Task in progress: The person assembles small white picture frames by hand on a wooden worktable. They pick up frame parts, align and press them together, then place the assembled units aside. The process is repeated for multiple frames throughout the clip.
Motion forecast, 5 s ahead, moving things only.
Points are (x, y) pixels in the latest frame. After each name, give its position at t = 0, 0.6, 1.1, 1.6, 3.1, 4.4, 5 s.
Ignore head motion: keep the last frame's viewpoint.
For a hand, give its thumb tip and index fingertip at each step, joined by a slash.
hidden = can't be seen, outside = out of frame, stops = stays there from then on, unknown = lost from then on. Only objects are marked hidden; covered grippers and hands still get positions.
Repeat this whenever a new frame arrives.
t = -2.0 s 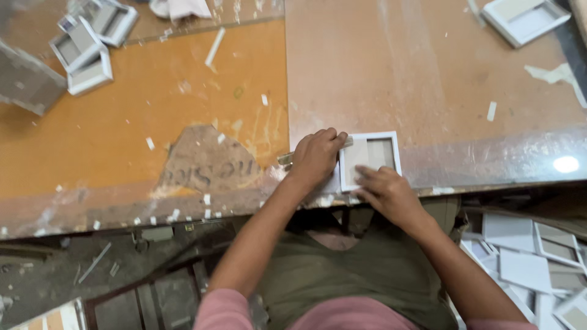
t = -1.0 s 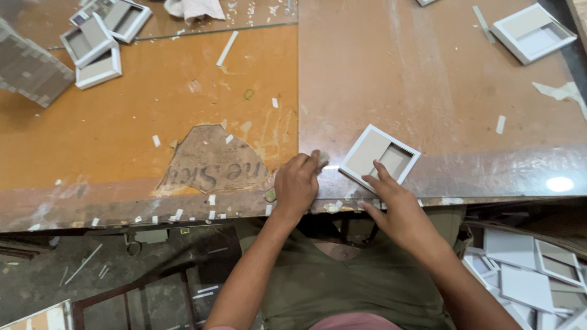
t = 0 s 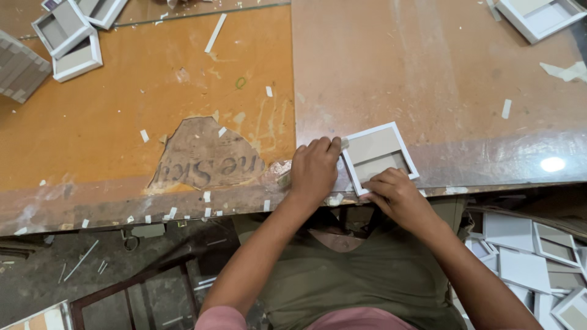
white cardboard box frame: (379, 158) (366, 163) (372, 160) (369, 162) (338, 191) (323, 174) (309, 166)
flat stick-shaped smoothing tool: (314, 162) (306, 201) (319, 135) (291, 175) (278, 164) (278, 170) (281, 177)
left hand: (332, 162)/(338, 145) (322, 191)/(324, 178) (343, 131)/(352, 120) (306, 164)/(309, 155) (301, 151)/(312, 132) (305, 160)/(302, 149) (295, 162)/(292, 148)
right hand: (367, 198)/(366, 187) (352, 195)/(357, 178) (354, 193)/(361, 182) (376, 183)/(379, 175) (335, 225)/(324, 186) (333, 167)/(313, 170) (316, 167)/(299, 171)

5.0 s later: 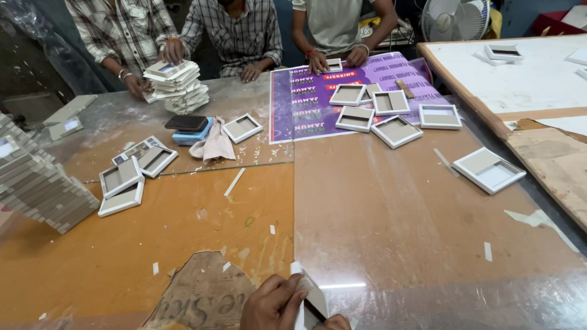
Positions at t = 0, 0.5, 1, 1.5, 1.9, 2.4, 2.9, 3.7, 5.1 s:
white cardboard box frame: (309, 295) (324, 296) (317, 298) (317, 307) (307, 303) (319, 315) (339, 313) (361, 308) (363, 314)
flat stick-shaped smoothing tool: (283, 304) (284, 308) (286, 312) (288, 316) outside outside outside (317, 291) (337, 299)
left hand: (296, 290)/(294, 276) (317, 316)/(317, 307) (315, 294)/(315, 285) (311, 310)/(308, 289) outside/(337, 318) (321, 323)/(333, 302) outside/(334, 321) (334, 278)/(336, 263) (353, 290)/(352, 271)
right hand: (315, 296)/(299, 299) (313, 304)/(299, 305) (310, 300)/(298, 299) (323, 315)/(309, 308) outside/(322, 316) outside/(323, 316) outside/(337, 302) outside/(340, 326) outside/(377, 295)

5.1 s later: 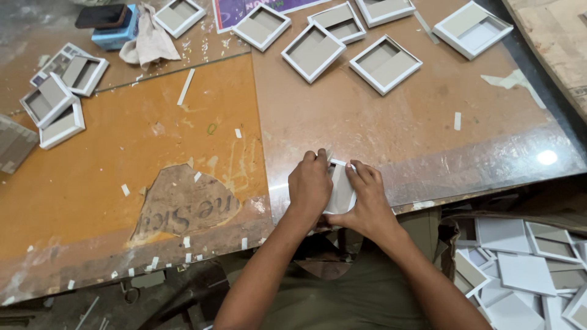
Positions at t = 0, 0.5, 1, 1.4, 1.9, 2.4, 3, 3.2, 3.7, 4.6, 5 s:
white cardboard box frame: (338, 187) (321, 183) (325, 185) (334, 170) (351, 170) (348, 166) (364, 173) (489, 227) hidden hidden hidden
white cardboard box frame: (385, 64) (385, 64) (385, 64) (385, 64) (385, 64) (385, 64) (385, 64) (385, 64) (392, 64) (344, 145) (349, 163)
flat stick-shaped smoothing tool: (312, 179) (324, 189) (243, 187) (242, 190) (307, 159) (323, 204) (321, 192) (298, 198) (291, 201) (306, 216) (295, 195)
left hand: (326, 168)/(324, 151) (334, 171)/(333, 159) (253, 173)/(241, 160) (252, 174)/(243, 169) (325, 149)/(328, 138) (341, 195)/(346, 187) (333, 207)/(347, 197) (316, 203)/(321, 192) (314, 200)/(313, 188) (322, 210)/(329, 205) (305, 189)/(309, 173)
right hand: (331, 218)/(351, 168) (331, 212)/(350, 166) (330, 215)/(342, 160) (302, 197)/(311, 175) (366, 189)/(398, 142) (355, 202)/(385, 148) (370, 205)/(396, 163) (461, 259)/(548, 237) (375, 99)/(393, 70) (340, 191)/(347, 153) (360, 214)/(360, 202)

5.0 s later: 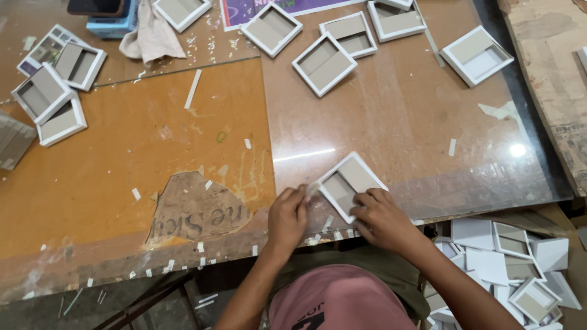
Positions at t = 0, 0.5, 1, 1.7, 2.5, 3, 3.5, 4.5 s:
white cardboard box frame: (352, 186) (364, 177) (360, 177) (361, 181) (348, 182) (348, 184) (355, 194) (351, 184)
flat stick-shaped smoothing tool: (293, 207) (311, 178) (316, 218) (304, 212) (297, 190) (296, 216) (316, 184) (323, 196)
left hand: (304, 201)/(307, 185) (323, 174)/(330, 157) (335, 207)/(339, 200) (319, 204)/(322, 192) (311, 180)/(312, 168) (307, 212)/(313, 199) (334, 190)/(341, 173) (337, 199)/(343, 192)
right hand: (355, 224)/(354, 212) (341, 208)/(351, 186) (344, 218)/(347, 192) (341, 216)/(349, 186) (337, 217)/(347, 181) (342, 219)/(353, 184) (373, 220)/(356, 202) (338, 220)/(378, 176)

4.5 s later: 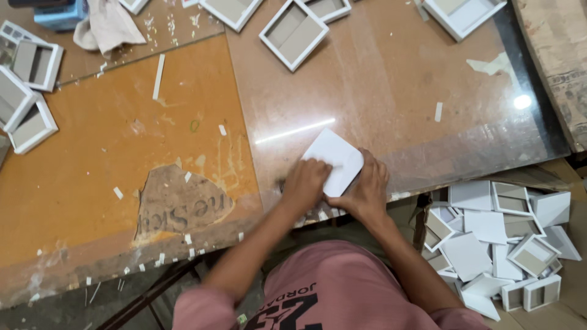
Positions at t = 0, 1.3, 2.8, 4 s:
white cardboard box frame: (293, 33) (293, 33) (307, 166) (310, 175)
flat stick-shaped smoothing tool: (310, 177) (268, 211) (262, 214) (309, 233)
left hand: (324, 178)/(330, 171) (282, 215)/(288, 201) (270, 209)/(275, 195) (320, 230)/(327, 219)
right hand: (326, 199)/(363, 151) (433, 217)/(518, 208) (302, 207)/(294, 158) (362, 164)/(310, 147)

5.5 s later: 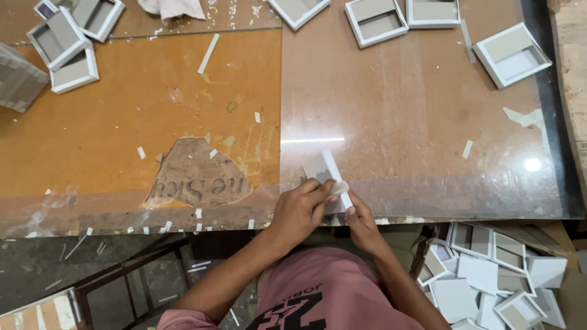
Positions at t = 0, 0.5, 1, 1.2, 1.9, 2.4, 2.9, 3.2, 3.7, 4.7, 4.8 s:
white cardboard box frame: (327, 182) (321, 184) (325, 178) (330, 179) (328, 177) (327, 176) (441, 225) hidden hidden hidden hidden
white cardboard box frame: (376, 20) (376, 20) (376, 20) (376, 20) (376, 20) (376, 20) (376, 20) (376, 20) (353, 49) (332, 169) (328, 171)
flat stick-shaped smoothing tool: (312, 202) (317, 210) (305, 204) (300, 195) (302, 154) (298, 160) (274, 217) (279, 215) (278, 207) (273, 174) (277, 176)
left hand: (330, 205)/(334, 188) (320, 189)/(331, 177) (319, 208)/(329, 190) (315, 187)/(329, 172) (322, 155)/(327, 145) (320, 164)/(326, 154) (293, 216)/(296, 203) (299, 218)/(302, 203) (292, 212)/(295, 199) (288, 161)/(291, 149) (291, 165)/(296, 153)
right hand: (349, 208)/(338, 187) (339, 207)/(326, 195) (328, 210)/(327, 196) (339, 200)/(333, 190) (320, 206)/(353, 156) (320, 207)/(352, 151) (421, 252)/(482, 227) (456, 231)/(523, 217) (351, 98)/(357, 86) (323, 203)/(333, 189) (334, 203)/(337, 193)

